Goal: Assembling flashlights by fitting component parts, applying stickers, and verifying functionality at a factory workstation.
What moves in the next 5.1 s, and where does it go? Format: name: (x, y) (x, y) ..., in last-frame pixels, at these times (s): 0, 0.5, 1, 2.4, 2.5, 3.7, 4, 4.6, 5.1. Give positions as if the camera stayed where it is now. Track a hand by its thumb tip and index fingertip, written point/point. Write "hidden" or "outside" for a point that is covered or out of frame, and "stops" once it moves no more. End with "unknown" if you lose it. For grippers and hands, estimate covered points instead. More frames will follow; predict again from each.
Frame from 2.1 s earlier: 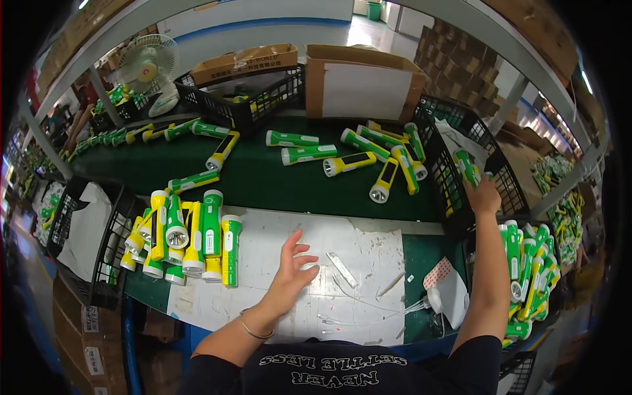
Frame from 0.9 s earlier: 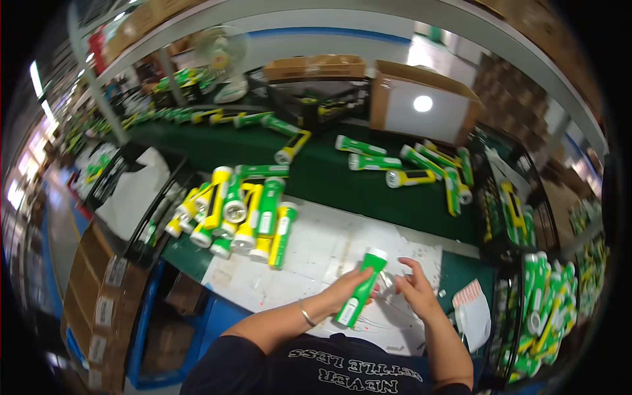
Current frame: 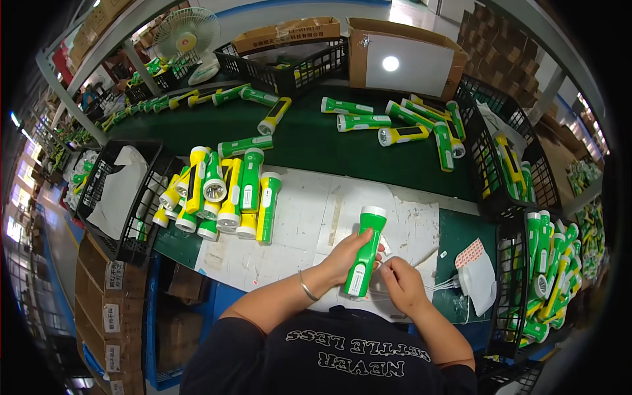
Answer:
green and yellow flashlight: (364, 253) (365, 248) (360, 238) (355, 240) (355, 239) (375, 221) (498, 148) hidden hidden
green and yellow flashlight: (443, 146) (443, 146) (443, 146) (443, 146) (443, 146) (443, 146) (443, 146) (446, 145) (425, 177)
white multi-head charging cable: (418, 270) (418, 270) (418, 270) (412, 286) stops
left hand: (369, 229)/(377, 235) (363, 226)/(376, 233) (350, 213)/(369, 224) (360, 260)/(355, 231) (361, 258)/(355, 230) (378, 235)/(370, 211) (348, 374)/(383, 376) (401, 389)/(443, 376) outside/(436, 381)
right hand: (381, 271)/(383, 274) (375, 273)/(381, 273) (355, 278)/(371, 276) (382, 255)/(387, 253) (382, 255)/(387, 252) (371, 263)/(380, 242) (489, 176)/(501, 179) (451, 155)/(460, 150) (440, 182)/(445, 188)

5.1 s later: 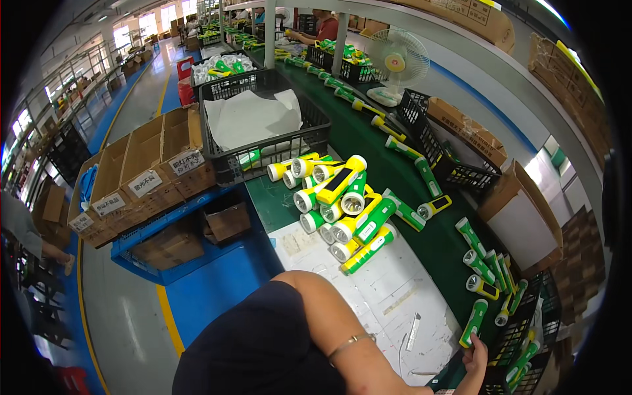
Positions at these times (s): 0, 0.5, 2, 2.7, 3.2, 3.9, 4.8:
green and yellow flashlight: (473, 323) (463, 334) (430, 348) (393, 334) (396, 335) (385, 360) (382, 364)
left hand: outside outside outside (411, 324)/(407, 341) (417, 323)/(411, 340) (424, 333)/(425, 338) (423, 344)/(426, 345)
right hand: (473, 334)/(471, 341) (460, 356)/(456, 359) (418, 374)/(420, 364) (370, 358)/(383, 352) (401, 365)/(398, 364) (366, 368)/(359, 363) (362, 372)/(353, 368)

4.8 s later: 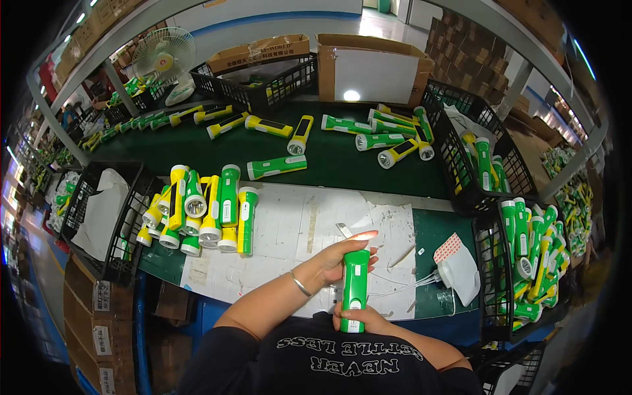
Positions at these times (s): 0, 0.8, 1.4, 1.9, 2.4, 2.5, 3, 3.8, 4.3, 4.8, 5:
green and yellow flashlight: (354, 287) (359, 278) (338, 254) (329, 246) (331, 261) (345, 254) (336, 264) (357, 246) (366, 302) (263, 307) (183, 326)
thin metal pick: hidden hidden (352, 270) hidden hidden hidden hidden hidden hidden hidden (245, 328)
left hand: (364, 243)/(374, 238) (361, 259)/(370, 254) (339, 238)/(344, 235) (317, 226)/(335, 231) (340, 253)/(341, 243) (346, 266)/(344, 245) (311, 282)/(315, 261) (314, 251)/(335, 222) (275, 280)/(366, 288) (255, 327)/(245, 301) (194, 335)/(168, 301)
right hand: (342, 312)/(334, 315) (340, 302)/(336, 303) (359, 274)/(363, 276) (336, 316)/(348, 311) (364, 255)/(379, 260) (365, 258)/(372, 241) (368, 282)/(368, 242) (382, 281)/(406, 223) (414, 328)/(489, 253) (283, 322)/(277, 287) (241, 340)/(216, 302)

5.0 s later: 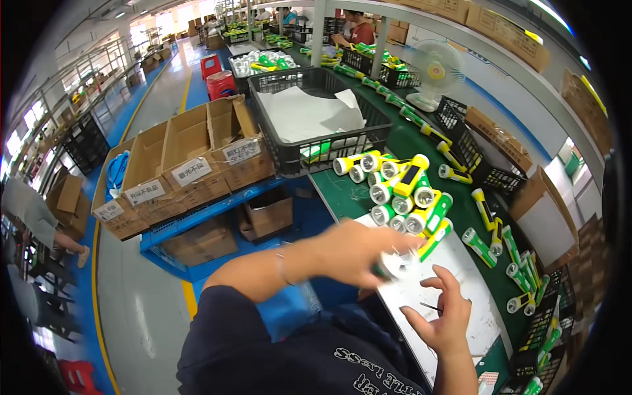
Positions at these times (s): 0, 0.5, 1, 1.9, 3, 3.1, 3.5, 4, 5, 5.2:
green and yellow flashlight: (391, 263) (182, 154) hidden hidden hidden hidden hidden hidden hidden hidden
green and yellow flashlight: (519, 301) (519, 301) (519, 301) (470, 329) (451, 321) (450, 318) (458, 316) (452, 316) (450, 318) (451, 321)
thin metal pick: (431, 307) (462, 298) hidden hidden hidden hidden hidden hidden hidden hidden
left hand: (379, 276)/(417, 239) (187, 151)/(173, 148) (230, 129)/(223, 121) (479, 336)/(489, 323) (479, 303)/(477, 312) (478, 301)/(477, 310) (484, 300)/(482, 303) (477, 309)/(473, 303) (440, 298)/(453, 291) (442, 305)/(455, 297)
right hand: (406, 311)/(437, 274) (452, 301)/(465, 284) (491, 302)/(498, 301) (500, 328)/(494, 326) (461, 334)/(465, 334) (457, 334)/(462, 336) (461, 330)/(464, 335) (457, 321)/(463, 332) (476, 344)/(489, 325) (478, 344)/(491, 324)

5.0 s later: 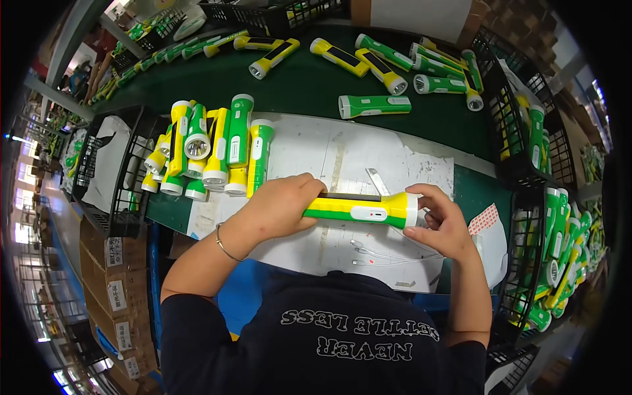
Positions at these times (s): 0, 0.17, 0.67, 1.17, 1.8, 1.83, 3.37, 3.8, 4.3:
green and yellow flashlight: (357, 208) (362, 210) (364, 203) (360, 195) (377, 197) stops
white multi-head charging cable: (407, 259) (407, 259) (407, 259) (404, 249) (415, 249) (415, 249) (418, 256) stops
left hand: (310, 217)/(319, 194) (318, 223)/(328, 200) (314, 212)/(322, 190) (362, 218)/(359, 193) (382, 224)/(373, 202) (382, 225)/(374, 201) (372, 221)/(364, 186) (371, 221)/(363, 186) (376, 223)/(368, 188)
right hand: (405, 236)/(409, 193) (407, 236)/(410, 189) (411, 231)/(416, 187) (385, 221)/(398, 209) (406, 204)/(407, 208) (407, 203)/(408, 208) (392, 214)/(394, 218) (391, 213)/(393, 218) (396, 209)/(397, 215)

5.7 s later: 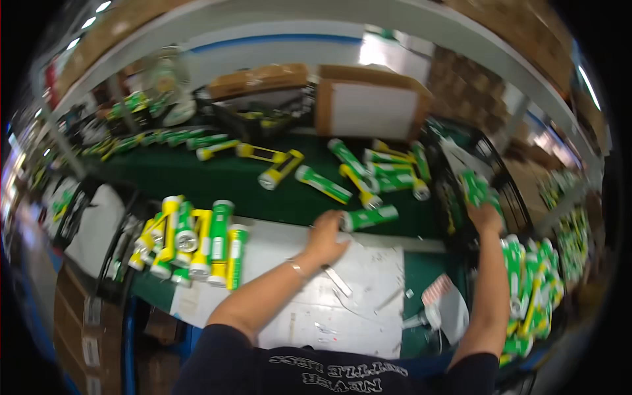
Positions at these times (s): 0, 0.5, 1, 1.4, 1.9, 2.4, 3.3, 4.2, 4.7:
green and yellow flashlight: (478, 193) (486, 192) (485, 204) stops
green and yellow flashlight: (368, 217) (376, 220) (337, 272) (333, 289) (336, 291) (337, 299) (314, 269) (335, 293) (336, 300)
thin metal pick: hidden hidden hidden (359, 298) (351, 310) hidden hidden hidden hidden
left hand: (349, 241)/(345, 215) (358, 229)/(357, 199) (329, 258)/(344, 269) (332, 268)/(346, 275) (339, 272)/(346, 278) (325, 267)/(344, 265) (292, 245)/(323, 247) (345, 295)/(345, 275) (300, 311)/(307, 292)
right hand: (472, 208)/(484, 213) (482, 206)/(490, 210) (450, 196)/(453, 197) (366, 300)/(368, 296) (359, 313)/(360, 312) (336, 340)/(344, 338) (337, 342)/(335, 341) (365, 292)/(374, 281) (362, 314)/(368, 284)

